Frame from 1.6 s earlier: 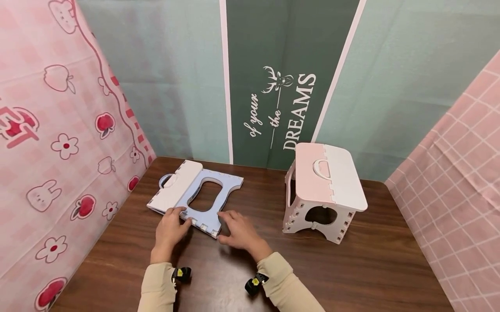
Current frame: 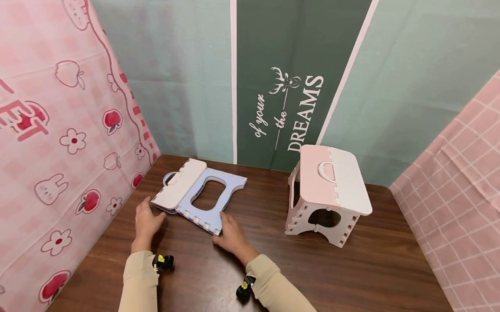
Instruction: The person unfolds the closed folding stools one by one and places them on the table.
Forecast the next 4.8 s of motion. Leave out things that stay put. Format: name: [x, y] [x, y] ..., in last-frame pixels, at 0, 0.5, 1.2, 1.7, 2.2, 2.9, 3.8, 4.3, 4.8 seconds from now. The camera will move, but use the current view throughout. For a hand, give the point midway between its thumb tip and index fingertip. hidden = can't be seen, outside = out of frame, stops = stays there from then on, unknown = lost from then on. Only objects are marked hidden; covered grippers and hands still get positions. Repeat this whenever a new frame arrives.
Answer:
blue and white folding stool: [200, 192] [200, 192] [200, 192] [199, 191] [198, 191] [194, 189] [192, 185] stops
left hand: [157, 207] [157, 206] [158, 204] [159, 206] [157, 206] [153, 203] [154, 196] [155, 195] [159, 192]

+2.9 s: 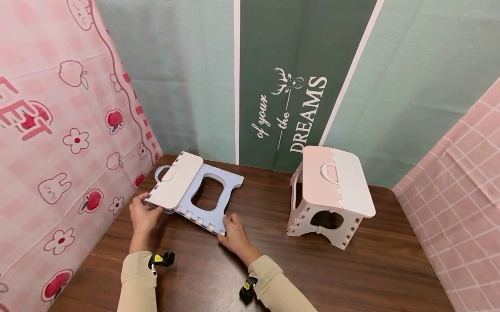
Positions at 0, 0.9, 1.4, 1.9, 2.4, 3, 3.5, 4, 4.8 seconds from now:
blue and white folding stool: [196, 190] [194, 185] [194, 184] [196, 182] [195, 181] [197, 180] [197, 178] [200, 177] [203, 176]
left hand: [155, 203] [156, 196] [157, 195] [162, 192] [164, 190] [167, 188] [170, 187] [177, 183] [183, 181]

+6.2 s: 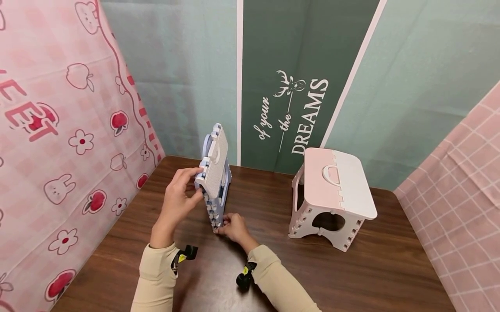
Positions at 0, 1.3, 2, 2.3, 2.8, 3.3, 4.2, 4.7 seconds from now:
left hand: [203, 181] [208, 181] [206, 181] [207, 180] [208, 181] [208, 180] [209, 189] [209, 196]
right hand: [222, 229] [225, 225] [225, 217] [223, 212] stops

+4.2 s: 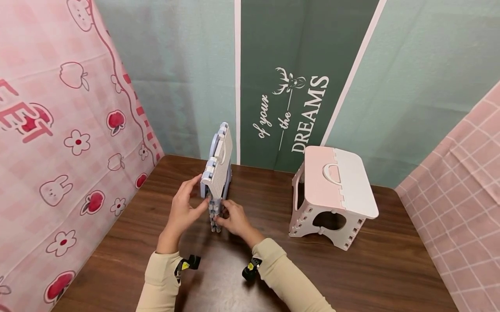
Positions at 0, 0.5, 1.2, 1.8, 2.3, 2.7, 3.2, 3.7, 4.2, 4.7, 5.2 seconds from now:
left hand: [208, 189] [208, 197] [215, 208] stops
right hand: [220, 213] [220, 213] [220, 213] [221, 213] [225, 215] [228, 216] [231, 216] [234, 216] [237, 216] [240, 215] [243, 214]

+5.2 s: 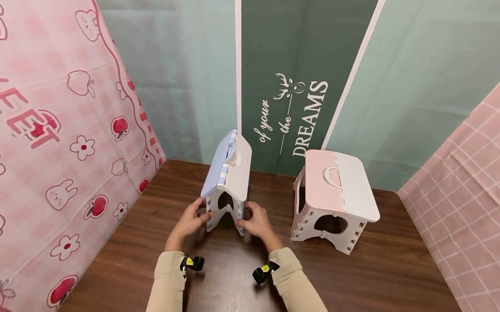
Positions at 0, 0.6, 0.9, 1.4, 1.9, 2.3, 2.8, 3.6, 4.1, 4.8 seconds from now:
left hand: [214, 211] [215, 209] [214, 209] [214, 208] [214, 207] [214, 206] [215, 207] [216, 207] [212, 198] [214, 192]
right hand: [244, 217] [249, 217] [250, 217] [253, 217] [255, 217] [256, 217] [258, 217] [257, 217] [262, 204] [266, 192]

